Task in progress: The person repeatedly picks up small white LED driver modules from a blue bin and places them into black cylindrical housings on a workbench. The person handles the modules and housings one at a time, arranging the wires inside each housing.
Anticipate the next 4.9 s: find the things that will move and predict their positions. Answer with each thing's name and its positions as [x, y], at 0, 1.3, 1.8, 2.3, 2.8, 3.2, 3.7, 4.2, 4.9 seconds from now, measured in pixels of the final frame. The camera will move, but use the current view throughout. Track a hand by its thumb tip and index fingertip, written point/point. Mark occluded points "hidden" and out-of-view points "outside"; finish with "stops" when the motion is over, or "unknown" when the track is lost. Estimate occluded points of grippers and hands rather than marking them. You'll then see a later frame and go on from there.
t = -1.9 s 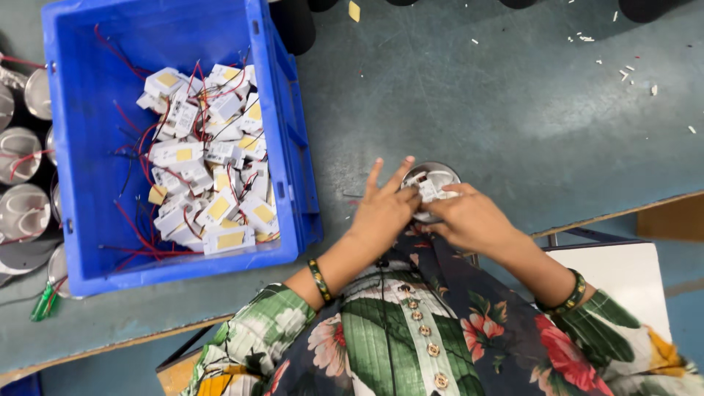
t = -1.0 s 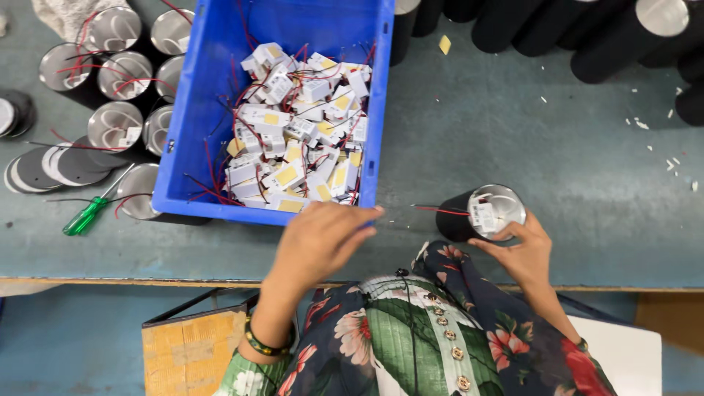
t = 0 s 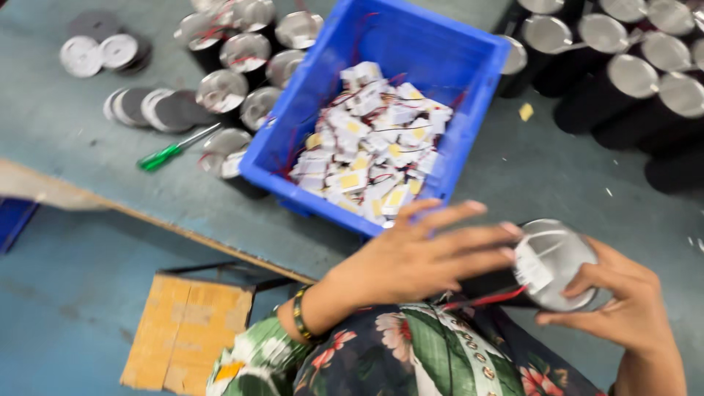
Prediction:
black cylindrical housing with driver inside: [528, 267] [180, 152] stops
black cylindrical housing: [607, 93] [607, 93] [607, 93] [604, 82] [603, 173] [575, 297] [569, 298] [577, 304] [577, 304]
black cylindrical housing: [588, 49] [588, 49] [588, 49] [583, 38] [585, 125] [538, 250] [528, 253] stops
white LED driver module with red wires: hidden hidden hidden hidden hidden hidden hidden [489, 242] [532, 317]
left hand: [450, 283]/[493, 256] [189, 166]/[161, 146] [369, 193]/[367, 171] [352, 206]/[349, 193] [366, 193]/[364, 179] [313, 170]/[312, 153] [343, 203]/[349, 177] [467, 268]/[469, 221] [530, 304]/[550, 283]
right hand: [546, 315]/[578, 292] [496, 241]/[497, 230] [584, 119]/[585, 119] [565, 53]/[592, 42] [580, 149]/[605, 151] [545, 283]/[563, 283] [570, 304]/[594, 291] [478, 307]/[468, 267] [506, 333]/[493, 314]

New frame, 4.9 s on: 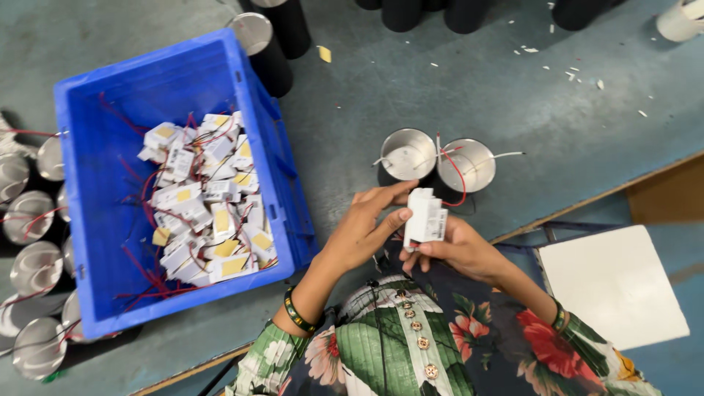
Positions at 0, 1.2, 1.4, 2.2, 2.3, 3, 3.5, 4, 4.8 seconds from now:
black cylindrical housing: [463, 171] [445, 202] [443, 202] [437, 202] [436, 203] [434, 208] [436, 206] [444, 211] [446, 202]
white LED driver module with red wires: [425, 218] [516, 195] [513, 193] [501, 196] [500, 197] [495, 197] [494, 193] [494, 187] [497, 183]
left hand: [405, 215]/[412, 183] [482, 228]/[480, 219] [485, 227]/[479, 218] [489, 216]/[480, 214] [490, 216]/[479, 215] [490, 219]/[485, 215] [491, 213]/[485, 209] [422, 195]/[415, 186] [476, 218]/[473, 210]
right hand: [421, 244]/[407, 235] [516, 218]/[498, 203] [511, 214]/[495, 212] [501, 218]/[494, 202] [502, 221]/[495, 204] [491, 218]/[488, 200] [493, 216]/[484, 200] [492, 209]/[485, 195] [492, 205]/[492, 190]

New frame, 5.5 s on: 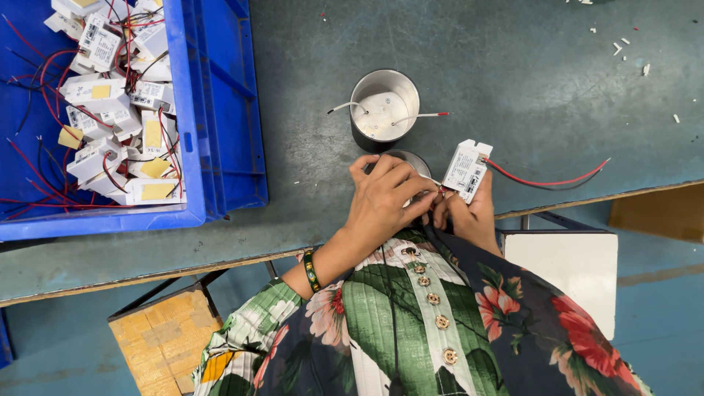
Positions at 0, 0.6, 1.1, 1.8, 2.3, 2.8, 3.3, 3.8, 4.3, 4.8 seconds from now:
black cylindrical housing: [400, 176] [399, 175] [399, 175] [371, 180] [344, 185] stops
white LED driver module with red wires: [466, 171] [465, 173] [469, 168] [419, 184] [401, 196] [384, 207] [385, 204] [388, 197] [398, 192] [438, 164]
yellow adhesive backing paper: hidden hidden hidden [418, 178] [397, 190] [378, 201] [378, 197] [381, 190] [354, 174] hidden
left hand: [434, 196]/[430, 189] [434, 197]/[430, 190] [430, 206]/[428, 189] [390, 192]/[390, 182] [373, 215]/[374, 202] [359, 223]/[353, 214] [358, 215]/[356, 201] [362, 212]/[356, 202] [351, 179]/[335, 167] [64, 148]/[29, 148]
right hand: [453, 191]/[460, 173] [449, 194]/[461, 171] [454, 194]/[460, 166] [396, 209]/[436, 158] [393, 210]/[422, 172] [382, 222]/[402, 182] [383, 221]/[398, 179] [388, 212]/[403, 173] [392, 215]/[408, 173] [430, 181]/[455, 159]

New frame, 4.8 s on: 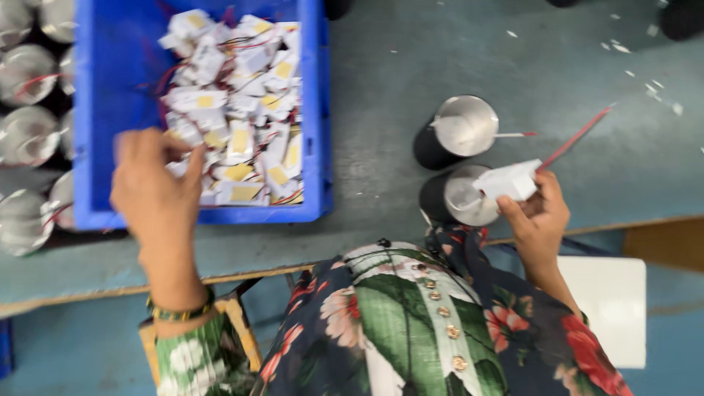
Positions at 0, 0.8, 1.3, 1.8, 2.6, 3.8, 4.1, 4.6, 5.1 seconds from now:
black cylindrical housing: [462, 196] [462, 196] [462, 196] [462, 196] [462, 196] [464, 197] [464, 190] [481, 193] [480, 194]
white LED driver module with red wires: [508, 181] [507, 170] [500, 165] [502, 202] [493, 194] [472, 186] [458, 180] [464, 184] [459, 188]
left hand: [201, 146]/[178, 145] [491, 208]/[498, 162] [484, 190]/[493, 143] [482, 216]/[512, 181] [456, 188]/[459, 179] [456, 182]/[473, 160] [463, 194]/[453, 163] [459, 196]/[452, 163] [448, 199]/[454, 170]
right hand: [501, 196]/[524, 178] [512, 180]/[512, 180] [505, 203]/[508, 185] [505, 234]/[523, 194] [491, 214]/[515, 193] [458, 198]/[488, 190] [457, 199]/[475, 189] [457, 212]/[470, 189] [507, 228]/[517, 209]

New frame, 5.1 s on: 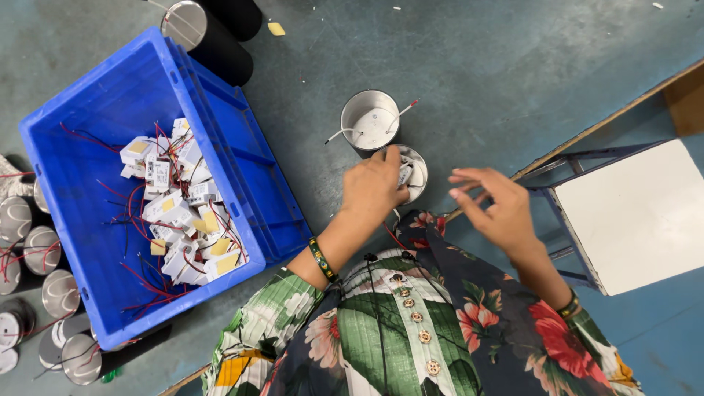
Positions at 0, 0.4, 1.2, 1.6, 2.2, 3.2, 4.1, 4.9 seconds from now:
black cylindrical housing: [401, 178] [403, 176] [404, 176] [403, 173] [398, 174] [378, 200] outside [134, 376]
white LED driver module with red wires: [405, 173] [413, 176] [408, 175] [406, 170] [400, 167] hidden outside [129, 383]
left hand: [401, 187]/[391, 159] [399, 181]/[398, 158] [397, 177]/[395, 157] [415, 231]/[403, 183] [416, 215]/[409, 178] [403, 223]/[394, 168] outside unknown
right hand: [454, 193]/[454, 172] [449, 202]/[447, 182] [445, 178]/[445, 163] [440, 176]/[439, 158] [438, 230]/[432, 227] [489, 199]/[479, 200] unknown

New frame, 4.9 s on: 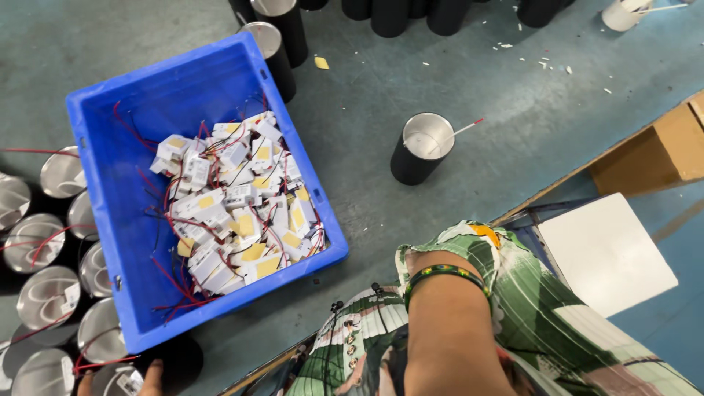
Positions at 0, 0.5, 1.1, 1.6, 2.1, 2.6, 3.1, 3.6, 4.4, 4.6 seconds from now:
black cylindrical housing: outside [123, 382] [137, 380] stops
black cylindrical housing: [422, 147] [422, 147] [422, 147] [434, 134] [433, 141] [442, 185] [458, 187] [460, 182] [442, 184] [446, 182]
white LED driver module with red wires: outside [110, 389] [124, 382] [138, 375] [138, 375] [138, 375] [138, 375] [138, 375] hidden hidden
white LED driver module with red wires: hidden hidden hidden hidden hidden [327, 178] [449, 183] [527, 148] [540, 154] [524, 162]

